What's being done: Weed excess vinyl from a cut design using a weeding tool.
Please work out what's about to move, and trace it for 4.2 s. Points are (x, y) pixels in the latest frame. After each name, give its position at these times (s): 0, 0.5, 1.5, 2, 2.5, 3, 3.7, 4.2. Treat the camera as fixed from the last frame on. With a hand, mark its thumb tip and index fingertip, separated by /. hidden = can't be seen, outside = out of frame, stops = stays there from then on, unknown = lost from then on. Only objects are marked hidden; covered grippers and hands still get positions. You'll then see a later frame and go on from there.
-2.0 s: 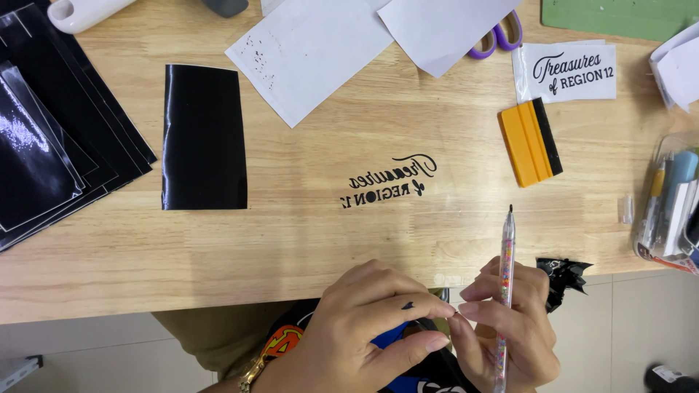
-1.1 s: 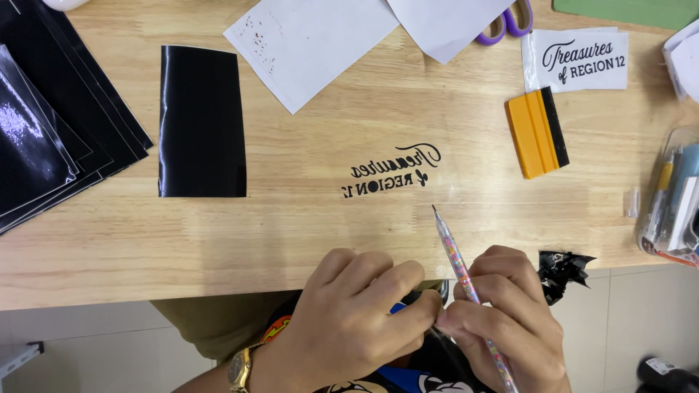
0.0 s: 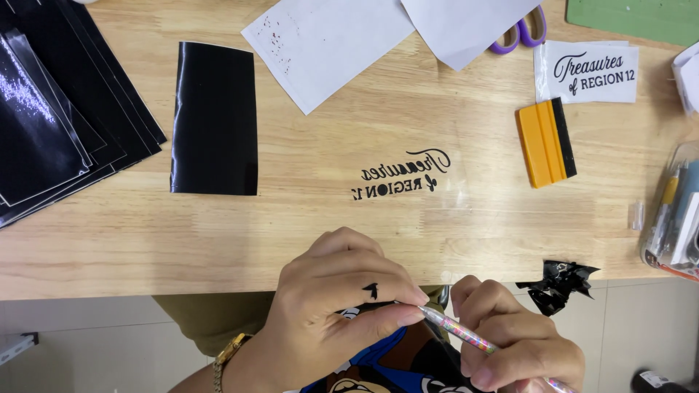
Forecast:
weeding pen with multicolored barrel: (484, 345) (519, 326) (480, 327) (477, 327) (531, 313) (502, 307) (501, 305) (518, 285)
small angular black vinyl scrap: (371, 289) (352, 270) (343, 294) (343, 297) (413, 300) hidden hidden hidden
left hand: (420, 307)/(418, 302) (403, 294)/(410, 287) (438, 367)/(391, 247) (437, 361)/(389, 250) (433, 297)/(424, 283) (436, 293)/(436, 298) (432, 300)/(428, 308) (404, 286)/(386, 268)
right hand: (518, 385)/(475, 383) (625, 365)/(500, 338) (451, 366)/(493, 370) (445, 358)/(490, 364) (480, 336)/(542, 367) (448, 326)/(508, 352) (437, 329)/(496, 344) (460, 302)/(508, 309)

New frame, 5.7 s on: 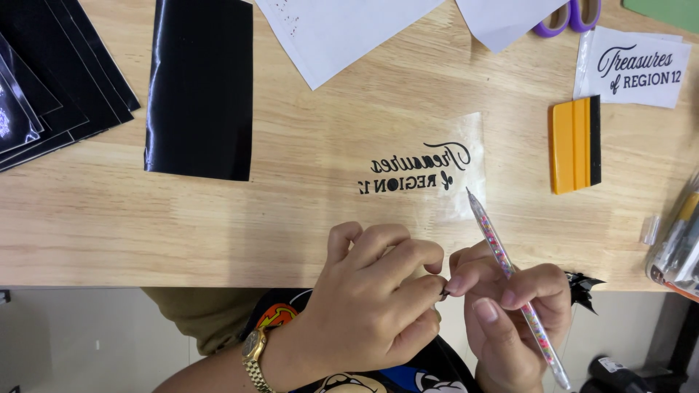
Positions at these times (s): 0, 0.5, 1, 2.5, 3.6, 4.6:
weeding pen with multicolored barrel: (518, 288) (512, 311) (547, 305) (498, 311) (645, 298) (634, 321)
small angular black vinyl scrap: (444, 291) (442, 289) (430, 302) (430, 320) (604, 278) hidden
left hand: (428, 293)/(420, 298) (432, 294)/(424, 299) (434, 312)/(420, 311) (454, 362)/(413, 308) (336, 271)/(339, 225) (338, 257)/(343, 227)
right hand: (484, 306)/(511, 303) (464, 309)/(484, 342) (494, 306)/(523, 331) (442, 321)/(493, 348) (612, 282)/(628, 300) (603, 296)/(607, 303)

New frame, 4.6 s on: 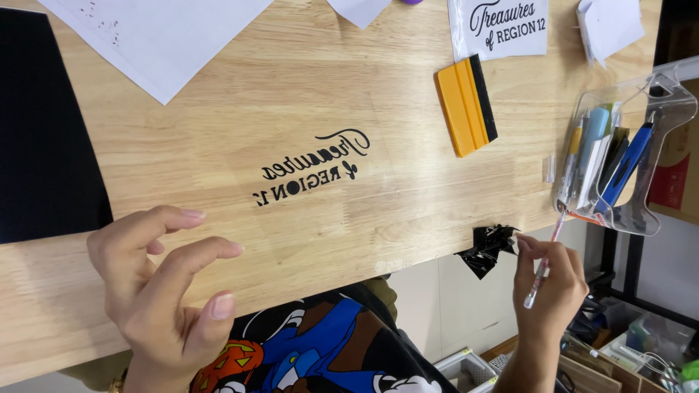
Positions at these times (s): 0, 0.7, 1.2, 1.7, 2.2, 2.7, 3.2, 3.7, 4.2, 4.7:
weeding pen with multicolored barrel: (547, 257) (579, 252) (345, 257) (332, 253) (335, 253) (336, 253) (337, 252) (339, 253) (347, 246) (343, 252)
left hand: (218, 291)/(233, 249) (241, 240)/(219, 211) (304, 227)/(239, 147) (296, 214)/(235, 141) (296, 213)/(235, 139) (297, 213)/(234, 141) (298, 214)/(236, 140) stops
right hand: (519, 240)/(524, 246) (603, 257)/(560, 243) (337, 259)/(343, 250) (325, 251)/(326, 244) (328, 252)/(330, 246) (328, 250)/(332, 247) (329, 250)/(333, 244) (330, 250)/(336, 245) (342, 248)/(347, 240) (335, 248)/(339, 244)

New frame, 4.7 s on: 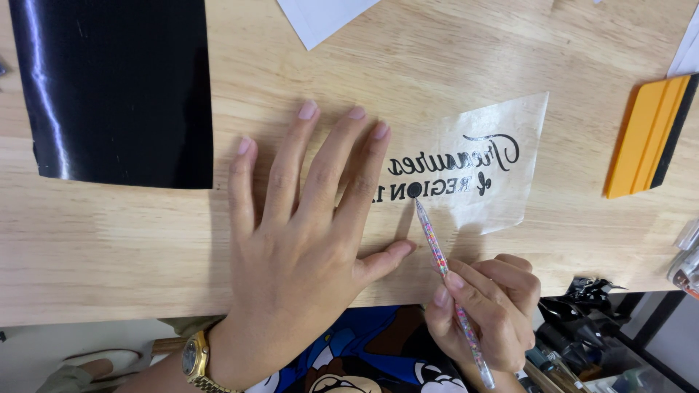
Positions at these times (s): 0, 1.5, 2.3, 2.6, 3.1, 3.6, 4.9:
small oval black vinyl piece: (414, 190) (414, 190) (414, 190) (414, 190) (414, 190) (414, 190) (428, 183)

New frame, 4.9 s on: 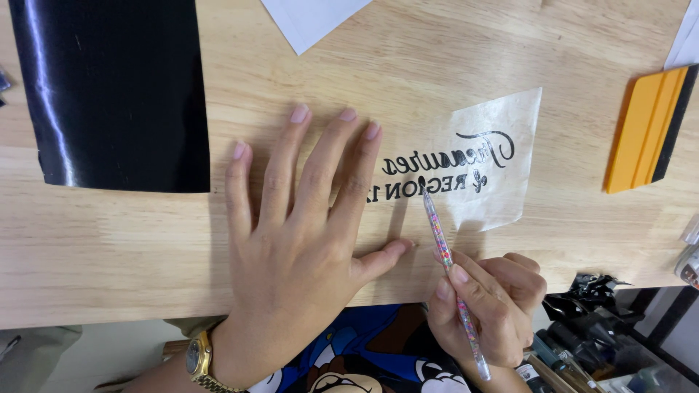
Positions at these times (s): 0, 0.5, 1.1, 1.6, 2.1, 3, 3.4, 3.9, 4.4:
weeding pen with multicolored barrel: (455, 284) outside (668, 343) (665, 372) (670, 373) (520, 298) (502, 308) (536, 322) (453, 295)
clear sheet with mirrored black lettering: (434, 172) (434, 172) (434, 172) (434, 172) (434, 172) (434, 172) (402, 197) (393, 206) (393, 206)
small oval black vinyl piece: (422, 182) (650, 270) (624, 295) hidden hidden hidden hidden hidden hidden
left hand: (399, 235)/(374, 131) (440, 259)/(378, 131) (442, 257)/(382, 145) (440, 255)/(382, 145) (440, 261)/(381, 146) (406, 286)/(375, 150) (417, 271)/(355, 172) (431, 234)/(406, 169) (406, 222)/(399, 165)
right hand: (447, 283)/(453, 275) outside (666, 337)/(667, 341) (641, 352)/(647, 360) (643, 353)/(653, 364) (497, 307)/(499, 284) (488, 316)/(486, 294) (516, 329)/(505, 300) (445, 295)/(445, 276)

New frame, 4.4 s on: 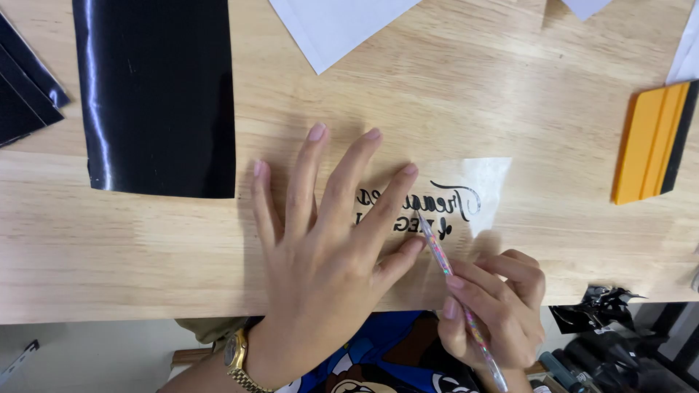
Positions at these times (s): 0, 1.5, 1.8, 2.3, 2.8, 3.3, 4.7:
weeding pen with multicolored barrel: (461, 300) (450, 289) (444, 287) (452, 287) (446, 288) (446, 289) outside
left hand: (415, 229)/(409, 175) (413, 216)/(398, 165) (415, 216)/(398, 165) (415, 216)/(399, 163) (419, 219)/(399, 162) (417, 218)/(400, 164) (440, 242)/(421, 175)
right hand: (453, 299)/(453, 282) (444, 296)/(449, 281) (438, 291)/(442, 282) (446, 292)/(453, 282) (439, 292)/(443, 281) (439, 292)/(445, 281) outside

